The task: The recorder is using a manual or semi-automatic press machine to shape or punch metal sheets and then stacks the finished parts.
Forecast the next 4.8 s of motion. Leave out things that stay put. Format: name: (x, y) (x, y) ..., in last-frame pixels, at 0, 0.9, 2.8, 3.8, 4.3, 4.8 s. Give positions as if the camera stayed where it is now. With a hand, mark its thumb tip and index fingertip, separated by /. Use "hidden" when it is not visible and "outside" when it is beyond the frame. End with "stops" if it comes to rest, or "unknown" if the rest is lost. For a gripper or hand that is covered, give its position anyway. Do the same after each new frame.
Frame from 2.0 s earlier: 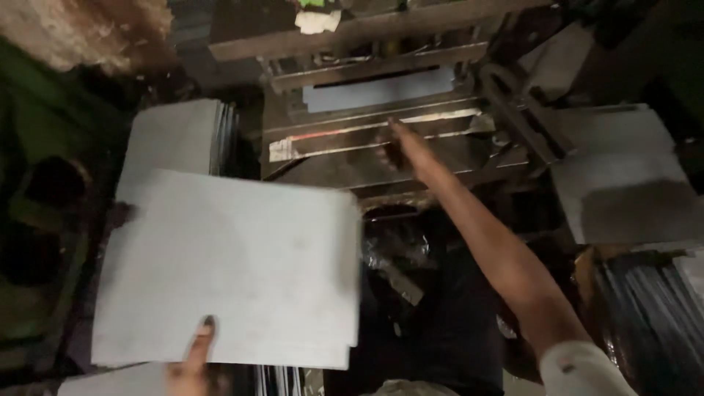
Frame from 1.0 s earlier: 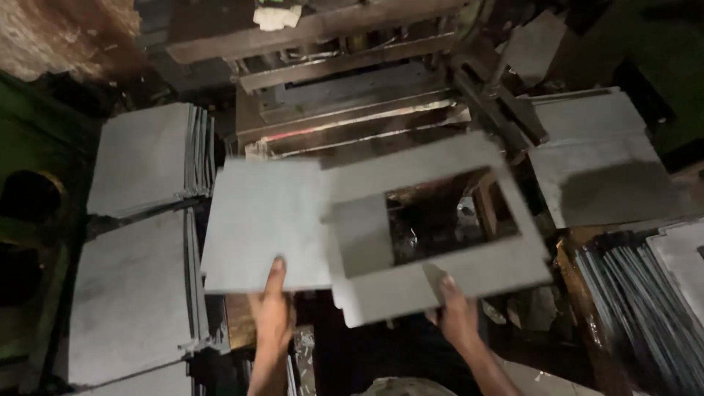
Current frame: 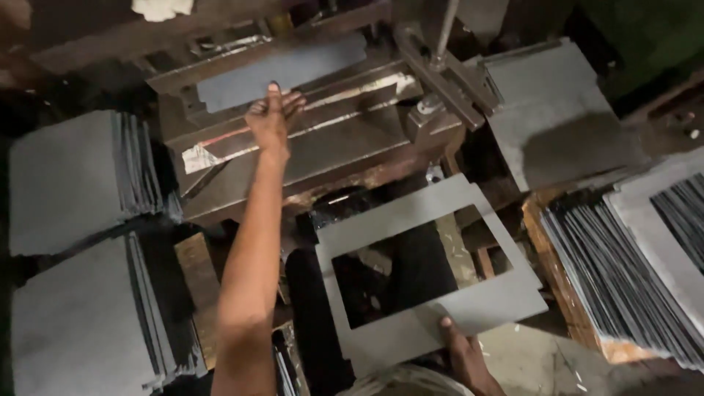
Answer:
grey metal sheet: (424, 270) outside outside stops
grey metal sheet: (282, 73) (312, 68) (312, 68) (312, 68) (312, 68) (320, 64)
grey metal sheet: (77, 324) hidden hidden (102, 320) outside (258, 274)
left hand: (273, 88)/(285, 98) (349, 265)/(348, 261) unknown
right hand: (449, 319)/(455, 317) (655, 293)/(604, 291) (600, 232)/(678, 225) (395, 280)/(396, 263) (379, 207)/(379, 202) (323, 66)/(312, 94)

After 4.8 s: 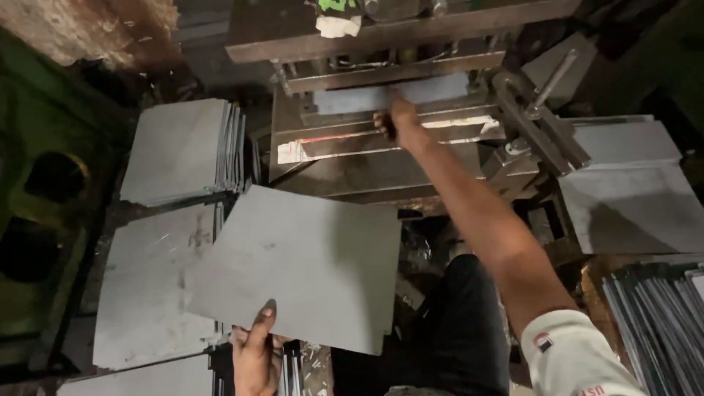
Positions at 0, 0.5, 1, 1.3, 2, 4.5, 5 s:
grey metal sheet: (391, 95) (439, 210) (520, 281) (493, 282) (487, 297) (701, 276) (701, 276)
grey metal sheet: (297, 266) (314, 230) (369, 112) (368, 101) (376, 87) stops
left hand: (270, 312)/(269, 300) (301, 273)/(289, 277) (363, 136)/(353, 142) (365, 124)/(360, 131) (395, 125)/(390, 133) unknown
right hand: (392, 97)/(376, 119) (458, 264)/(446, 265) (522, 347)/(506, 339) (503, 344)/(493, 338) (504, 350)/(490, 346) (417, 324)/(421, 307) (415, 322)/(418, 307)

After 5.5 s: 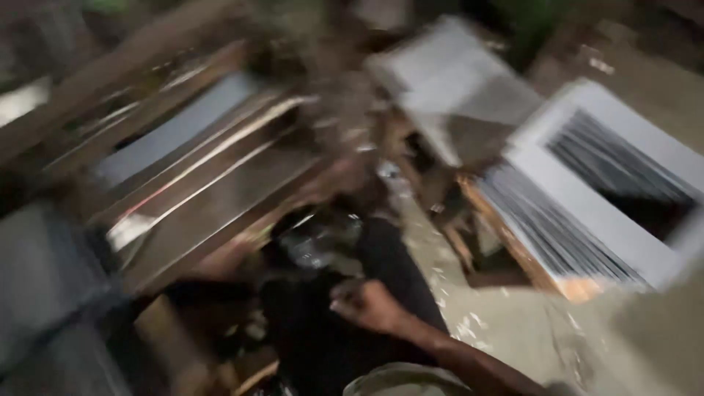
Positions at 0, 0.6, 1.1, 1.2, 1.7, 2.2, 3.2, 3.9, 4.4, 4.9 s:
grey metal sheet: (174, 130) (174, 130) (242, 171) (287, 187) (389, 234) (378, 267) (660, 150) hidden hidden hidden
grey metal sheet: hidden (221, 327) (199, 327) (191, 310) (180, 145) (179, 133) (194, 112) stops
left hand: (67, 346)/(45, 292) (222, 376)/(224, 367) (203, 372)/(210, 358) (200, 352)/(199, 344) (180, 180)/(186, 168) (181, 141)/(190, 145) (317, 284)/(312, 286) (198, 340)/(191, 327) (131, 366)/(52, 395) outside
right hand: (335, 308)/(335, 296) (198, 115)/(193, 146) (288, 221)/(280, 200) (334, 232)/(333, 220) (425, 287)/(419, 297) (414, 306)/(413, 292) (614, 207)/(572, 229) (332, 330)/(336, 329) (332, 315)/(335, 315) (317, 266)/(315, 264)

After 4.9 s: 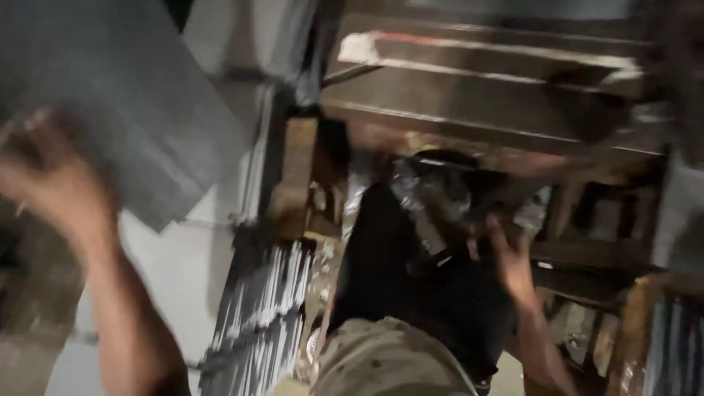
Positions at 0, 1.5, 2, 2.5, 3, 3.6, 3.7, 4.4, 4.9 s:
grey metal sheet: (523, 8) (631, 296) (524, 279) (511, 287) outside outside stops
grey metal sheet: (110, 99) (488, 41) (495, 17) outside outside stops
left hand: (39, 119)/(40, 130) (440, 76)/(439, 74) (462, 47)/(448, 58) (486, 5)/(493, 27) (445, 209)/(450, 207) (418, 226)/(409, 225) (417, 224)/(406, 220) (400, 238)/(404, 226) (258, 153)/(207, 138)
right hand: (485, 232)/(478, 226) (596, 361)/(559, 346) (525, 341)/(516, 334) (519, 347)/(506, 339) outside outside outside (517, 277)/(556, 267) (457, 259)/(470, 240)

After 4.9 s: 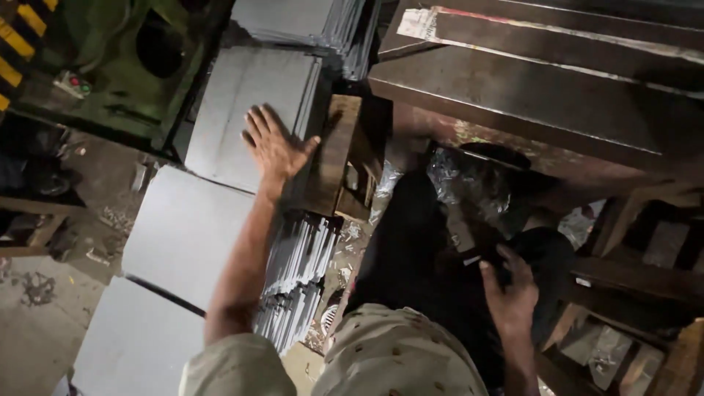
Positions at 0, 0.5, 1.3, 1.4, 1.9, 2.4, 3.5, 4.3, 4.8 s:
grey metal sheet: outside outside outside outside outside outside (613, 301) (659, 369) outside
grey metal sheet: (248, 116) (248, 116) (262, 122) (255, 122) (302, 94) (404, 182) outside outside outside
left hand: (299, 125)/(253, 105) (269, 84)/(228, 68) (306, 146)/(281, 118) (277, 128)/(274, 110) (265, 172)/(271, 177) (367, 216)/(369, 211) (545, 24)/(540, 38) (562, 159)/(568, 159) (462, 217)/(460, 214)
right hand: (485, 262)/(503, 246) (487, 273)/(502, 259) (471, 275)/(483, 260) (472, 273)/(483, 259) (584, 153)/(566, 149) outside/(568, 32) (571, 357)/(560, 342) outside/(580, 391) outside

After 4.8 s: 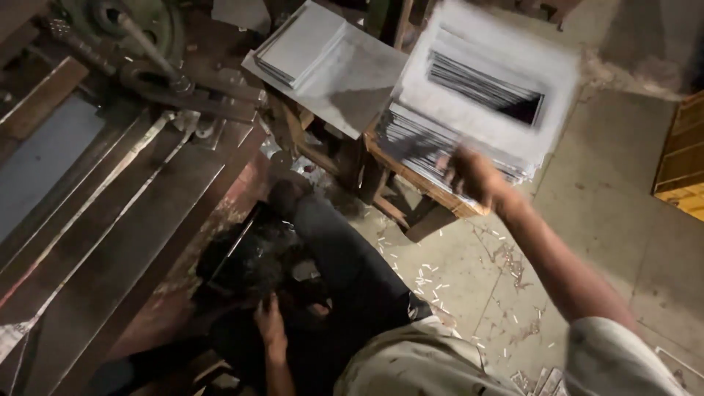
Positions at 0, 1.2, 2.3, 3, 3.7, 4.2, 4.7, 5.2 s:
grey metal sheet: (486, 86) hidden hidden hidden (374, 122) stops
grey metal sheet: (44, 165) (44, 165) (44, 165) (73, 182) (327, 199) (320, 241) (333, 238) (499, 55)
grey metal sheet: outside outside outside (195, 369) (72, 199) (58, 182) (55, 169) (55, 169)
left hand: (272, 294)/(272, 291) outside outside outside (79, 246)/(77, 239) (57, 210)/(70, 222) (118, 203)/(121, 204) (289, 292)/(284, 295)
right hand: (457, 141)/(444, 164) (300, 290)/(290, 266) (233, 216)/(229, 210) (133, 194)/(145, 209) (379, 235)/(371, 246) (369, 260)/(364, 256) (384, 258)/(376, 257) (513, 113)/(487, 128)

